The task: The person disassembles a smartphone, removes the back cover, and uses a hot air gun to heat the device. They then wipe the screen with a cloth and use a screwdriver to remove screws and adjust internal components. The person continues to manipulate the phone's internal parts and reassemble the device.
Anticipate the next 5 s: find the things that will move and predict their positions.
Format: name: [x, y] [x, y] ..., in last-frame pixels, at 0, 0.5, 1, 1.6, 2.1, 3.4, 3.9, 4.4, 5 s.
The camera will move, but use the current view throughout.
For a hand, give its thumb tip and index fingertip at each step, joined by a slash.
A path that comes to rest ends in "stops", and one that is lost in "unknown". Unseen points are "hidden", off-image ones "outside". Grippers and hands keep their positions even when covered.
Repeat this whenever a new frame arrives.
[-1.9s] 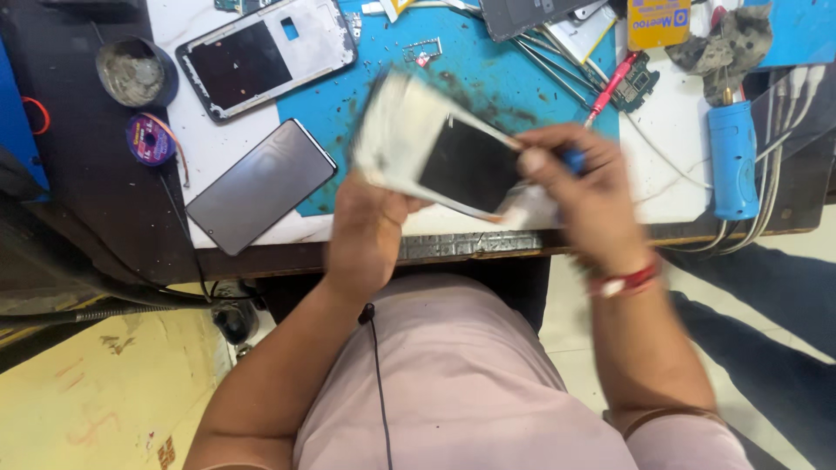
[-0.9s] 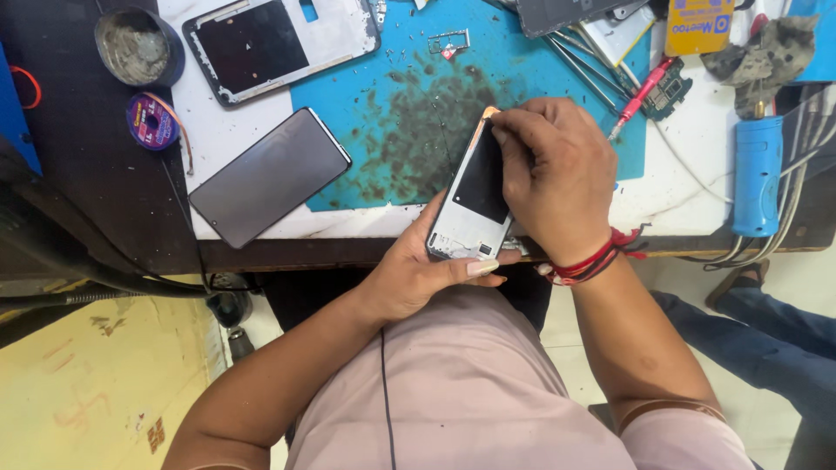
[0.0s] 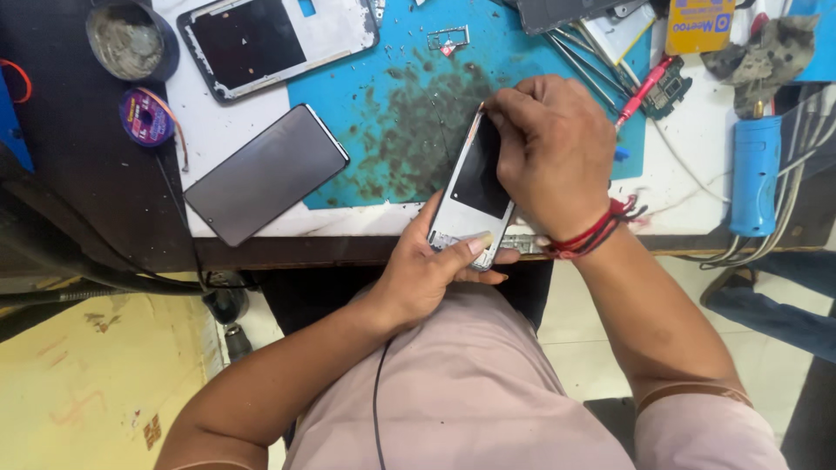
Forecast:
silver phone frame with black panel and orange end: [479, 187] [483, 181] [480, 183] [482, 188] [478, 190] [472, 173] [469, 211] [460, 217] [503, 145]
thin blue-handled scraping tool: [575, 138] [546, 232] [545, 186] [544, 136] [530, 130] [505, 211] [504, 188] [503, 167] [530, 164]
left hand: [478, 240]/[477, 190] [473, 245]/[470, 182] [476, 242]/[475, 192] [480, 243]/[472, 187] [481, 244]/[476, 190] [466, 245]/[462, 182] [454, 248]/[458, 202] [443, 239]/[453, 222] [417, 208]/[414, 166]
right hand: [493, 140]/[481, 128] [478, 204]/[454, 176] [479, 188]/[464, 164] [509, 132]/[509, 122] [505, 120]/[504, 114] [480, 212]/[480, 183] outside [459, 172]/[456, 143] [499, 179]/[498, 107]

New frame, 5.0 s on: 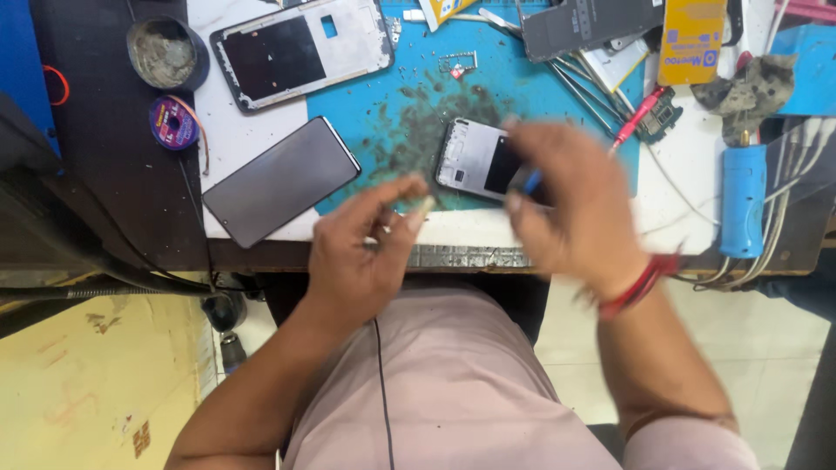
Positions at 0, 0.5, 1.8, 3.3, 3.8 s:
thin blue-handled scraping tool: [530, 181] [466, 218] [523, 171] [519, 169] [527, 184]
left hand: [422, 220]/[421, 180] [426, 194]/[414, 204] [453, 204]/[442, 156] stops
right hand: [501, 195]/[502, 129] [474, 222]/[458, 194] [475, 142]/[468, 125] [469, 147]/[463, 131] [465, 193]/[449, 174]

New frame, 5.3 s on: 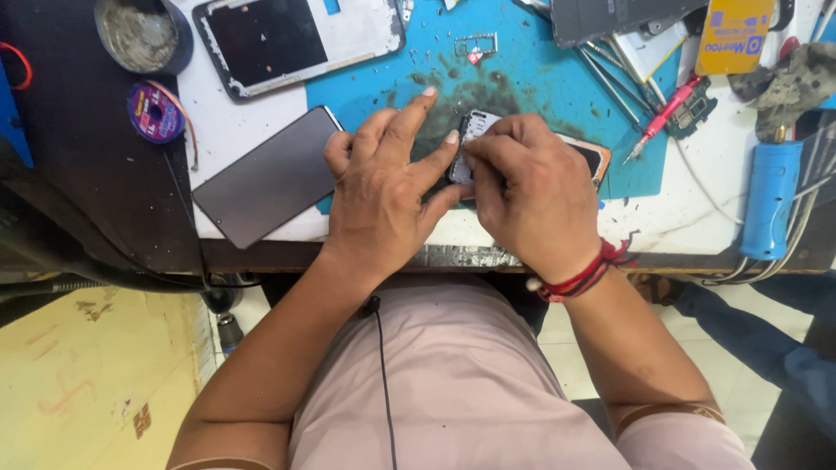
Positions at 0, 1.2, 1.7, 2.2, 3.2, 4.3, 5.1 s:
thin blue-handled scraping tool: [542, 180] hidden hidden hidden hidden [501, 180] [534, 197]
right hand: [474, 166]/[469, 152] [468, 182]/[466, 166] [469, 176]/[468, 161] [465, 179]/[463, 163] [470, 176]/[467, 160] stops

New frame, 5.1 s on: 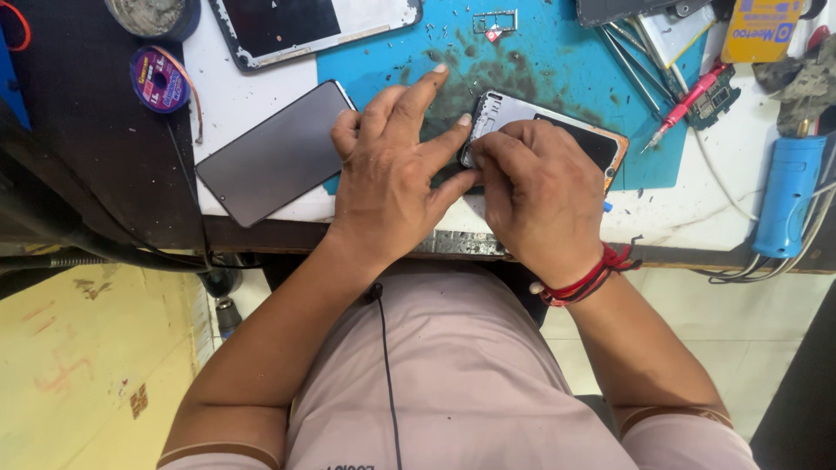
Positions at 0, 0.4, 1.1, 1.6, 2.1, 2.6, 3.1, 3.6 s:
thin blue-handled scraping tool: [549, 184] [550, 184] [552, 184] [565, 166] [566, 147] [564, 141] [570, 148] [560, 171]

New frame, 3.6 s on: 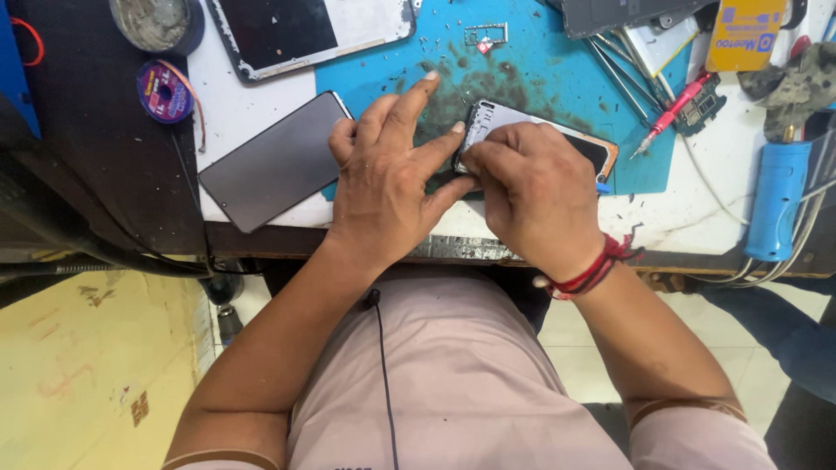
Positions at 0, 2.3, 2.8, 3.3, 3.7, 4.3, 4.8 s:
thin blue-handled scraping tool: [551, 178] hidden hidden hidden hidden hidden [535, 147]
left hand: [469, 192]/[460, 133] [458, 176]/[434, 183] [457, 175]/[433, 182] [457, 175]/[434, 180] [457, 175]/[433, 182] [454, 173]/[434, 171] [471, 190]/[443, 127]
right hand: [483, 171]/[470, 157] outside outside unknown

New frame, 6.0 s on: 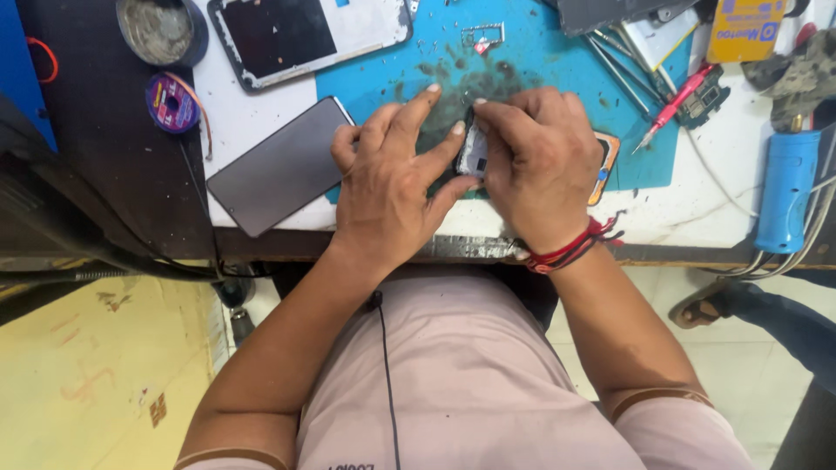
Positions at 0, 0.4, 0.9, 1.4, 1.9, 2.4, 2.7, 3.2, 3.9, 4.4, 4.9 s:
thin blue-handled scraping tool: [554, 149] [557, 151] [554, 160] [555, 157] [558, 157] [555, 156] [553, 154] [551, 171] [568, 157] [573, 137] [574, 115]
right hand: [492, 122]/[486, 105] [499, 120]/[496, 109] [498, 121]/[493, 110] [497, 130]/[487, 120] [502, 113]/[502, 104] [497, 119]/[494, 115] [494, 121]/[489, 113] [490, 154]/[479, 148] [490, 178]/[472, 170] [514, 177]/[479, 179] [517, 179]/[479, 177]

